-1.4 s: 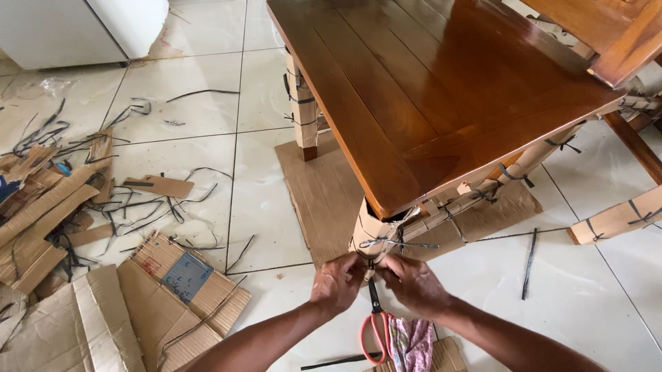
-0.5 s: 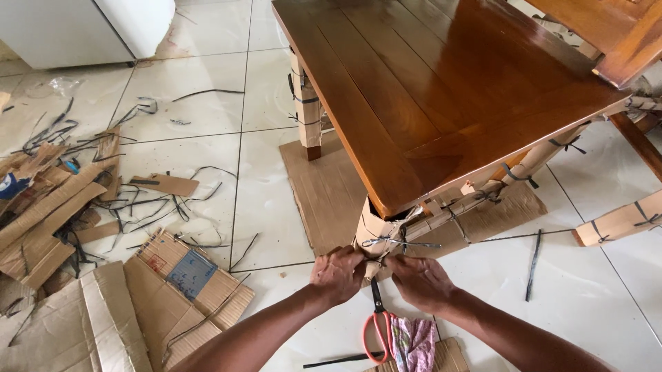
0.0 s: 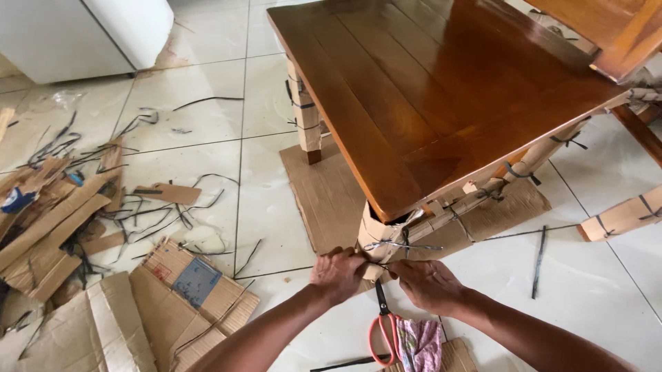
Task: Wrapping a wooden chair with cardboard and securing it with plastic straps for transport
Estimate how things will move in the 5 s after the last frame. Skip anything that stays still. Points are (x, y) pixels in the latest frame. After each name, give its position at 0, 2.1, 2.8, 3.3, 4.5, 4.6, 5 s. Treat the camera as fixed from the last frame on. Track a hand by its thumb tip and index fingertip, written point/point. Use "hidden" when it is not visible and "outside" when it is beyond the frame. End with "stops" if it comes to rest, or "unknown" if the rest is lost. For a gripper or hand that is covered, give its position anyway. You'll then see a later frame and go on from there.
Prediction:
black plastic strap: (376, 265) (367, 275) (374, 270) hidden hidden hidden hidden
left hand: (364, 260)/(367, 262) (371, 280)/(370, 245) (372, 284)/(352, 246) (287, 313)/(284, 308) outside outside outside
right hand: (398, 280)/(400, 285) (367, 285)/(373, 282) (368, 288)/(387, 279) (352, 332)/(372, 330) outside/(259, 370) outside outside

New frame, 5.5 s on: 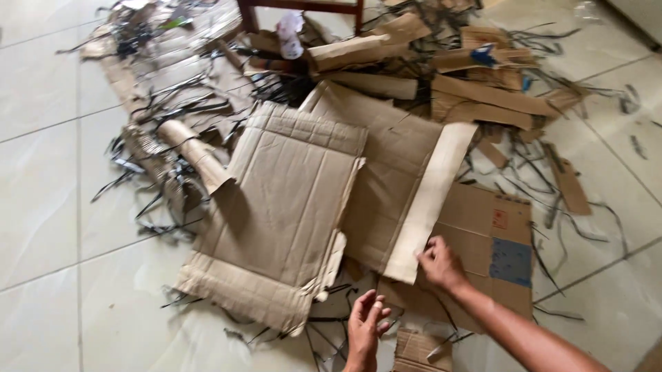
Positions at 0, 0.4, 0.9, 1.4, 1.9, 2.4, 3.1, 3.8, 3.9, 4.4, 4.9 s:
black plastic strap: hidden hidden hidden (338, 287) (349, 298) (343, 294) (361, 276) (389, 286) (398, 282) (500, 326) outside
large creased cardboard sheet: (388, 176) (386, 157) stops
left hand: (377, 306)/(373, 294) (331, 307)/(322, 301) (299, 300)/(289, 284) (331, 306)/(329, 290) (351, 304)/(347, 284) (361, 304)/(359, 308) (336, 289)/(340, 293) (380, 283)/(378, 287) (396, 283)/(393, 287) (484, 313)/(474, 323) outside
right hand: (420, 256)/(429, 246) (425, 226)/(434, 216) (356, 278)/(336, 259) (368, 279)/(374, 279) (380, 285)/(386, 291) (391, 238)/(395, 216) (386, 259)/(390, 268) (405, 282)/(395, 254) (404, 291)/(394, 262) (522, 342)/(524, 346) outside

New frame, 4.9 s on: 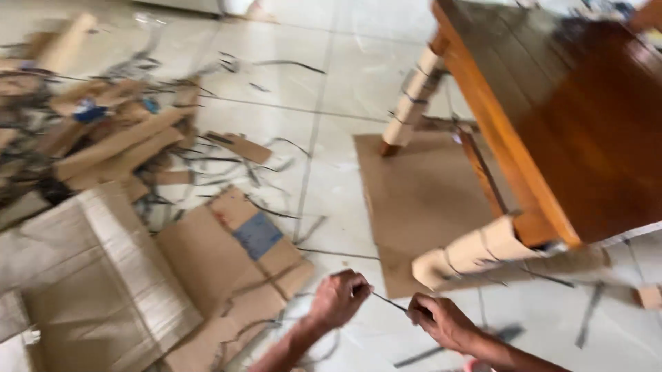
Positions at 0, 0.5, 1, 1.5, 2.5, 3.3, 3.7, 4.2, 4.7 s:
black plastic strap: (389, 301) (401, 267) (418, 280) (420, 262) (444, 297) (433, 300) (434, 291) (433, 292) (444, 294)
left hand: (367, 290)/(361, 295) (385, 275)/(383, 271) (434, 283)/(430, 254) (411, 261)/(423, 242) (440, 292)/(447, 297) (437, 297)/(441, 301) (439, 303)/(438, 306) (425, 304)/(425, 300) (439, 303)/(438, 306)
right hand: (411, 315)/(414, 322) (493, 290)/(488, 292) (452, 282)/(449, 273) (434, 251)/(441, 262) (448, 306)/(439, 312) outside (437, 291)/(437, 286) (444, 299)/(444, 293) (453, 308)/(446, 297)

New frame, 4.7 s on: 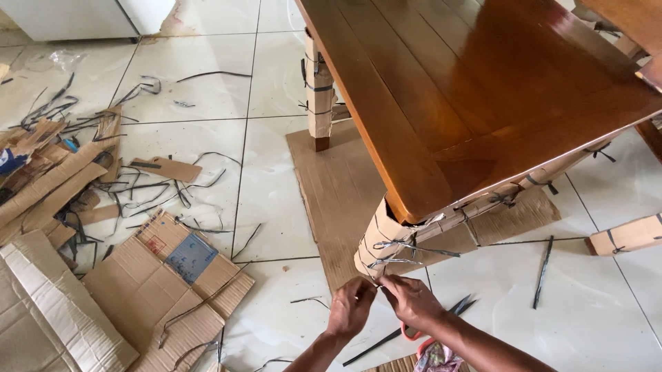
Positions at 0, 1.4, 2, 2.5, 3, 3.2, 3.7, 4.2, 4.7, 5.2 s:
left hand: (372, 292)/(372, 295) (360, 280)/(360, 292) (357, 254)/(361, 265) (353, 250)/(354, 261) (357, 293)/(357, 306) (361, 295)/(360, 309) (371, 292)/(382, 293) (383, 294)/(391, 307) (377, 299)/(394, 307) (366, 294)/(361, 294)
right hand: (388, 294)/(379, 284) (397, 288)/(394, 279) (404, 280)/(391, 270) (397, 293)/(396, 290) (414, 270)/(408, 266) (404, 270)/(402, 270) (401, 292)/(395, 290) (397, 300)/(400, 301) (387, 286)/(391, 287) (386, 290)/(379, 289)

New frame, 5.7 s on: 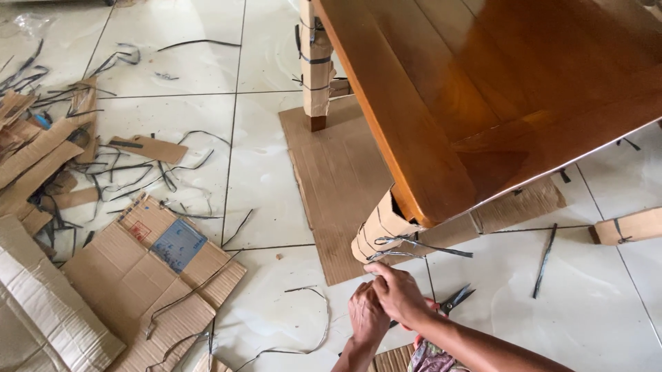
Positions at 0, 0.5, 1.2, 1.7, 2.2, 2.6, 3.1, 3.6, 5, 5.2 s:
left hand: (387, 286)/(386, 293) (377, 291)/(381, 289) (360, 263)/(371, 271) (367, 264)/(375, 269) (367, 264)/(376, 268) (368, 264)/(378, 270) (370, 275)/(372, 272) (370, 276)/(373, 273) (360, 259)/(354, 263) (360, 260)/(354, 260)
right hand: (376, 281)/(368, 270) (384, 276)/(370, 262) (387, 276)/(376, 269) (378, 278)/(376, 273) (384, 273)/(387, 267) (386, 275)/(382, 265) (378, 276)/(377, 272) (378, 277)/(377, 272) (386, 282)/(390, 280) (383, 282)/(389, 284)

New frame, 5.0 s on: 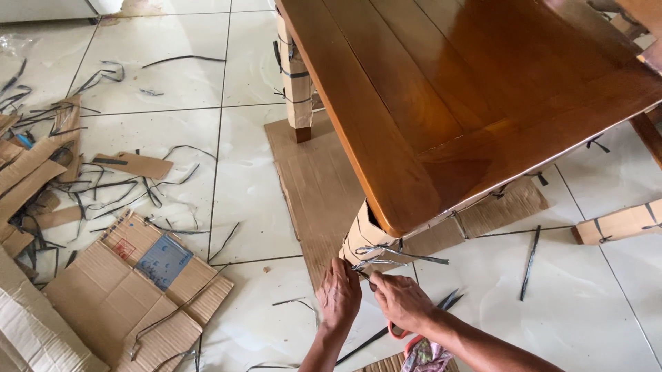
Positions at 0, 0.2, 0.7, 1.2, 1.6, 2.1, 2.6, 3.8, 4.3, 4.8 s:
glossy wooden chair: (455, 88) (455, 88) (455, 88) (455, 88) (455, 88) (455, 88) (455, 88) (456, 82) (319, 84) (251, 38)
left hand: (348, 268)/(343, 271) (348, 268)/(343, 269) (344, 264)/(342, 267) (332, 227)/(337, 230) (346, 207)/(342, 212) (291, 276)/(285, 277) (310, 266)/(308, 255) (351, 216)/(375, 224) (263, 252)/(289, 243) (289, 228)/(279, 201)
right hand: (375, 289)/(378, 287) (372, 289)/(377, 291) (385, 295)/(385, 291) (389, 271)/(384, 260) (390, 266)/(384, 253) (373, 263)/(366, 251) (432, 229)/(439, 220) (421, 232)/(424, 222) (371, 217)/(388, 204) (344, 193)/(358, 177)

